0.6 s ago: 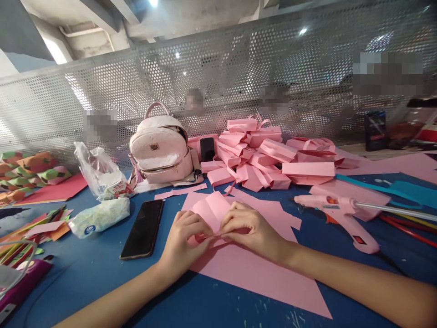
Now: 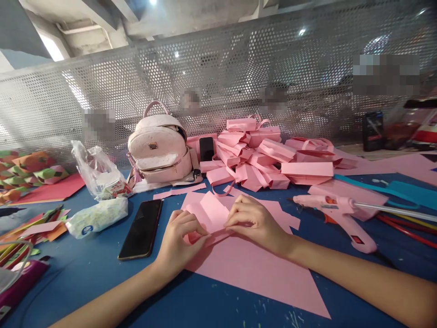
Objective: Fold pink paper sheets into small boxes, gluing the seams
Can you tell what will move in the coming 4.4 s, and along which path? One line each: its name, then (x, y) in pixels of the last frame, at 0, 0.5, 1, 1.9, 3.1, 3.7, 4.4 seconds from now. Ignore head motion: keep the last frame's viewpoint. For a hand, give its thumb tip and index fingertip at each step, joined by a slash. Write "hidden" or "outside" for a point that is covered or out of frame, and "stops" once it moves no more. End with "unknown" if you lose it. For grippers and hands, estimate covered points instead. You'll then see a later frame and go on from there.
folded pink paper sheet: (213, 216) (213, 215) (211, 215) (219, 216) (236, 200) (234, 204) (234, 205)
left hand: (209, 231)/(203, 240) (207, 228)/(203, 238) (197, 216)/(199, 214) (201, 220)/(202, 197) (226, 230)/(221, 183) (233, 247)/(221, 184) (242, 243)/(211, 182)
right hand: (225, 227)/(227, 231) (229, 219)/(232, 224) (229, 211)/(233, 215) (228, 210)/(226, 188) (245, 192)/(234, 191) stops

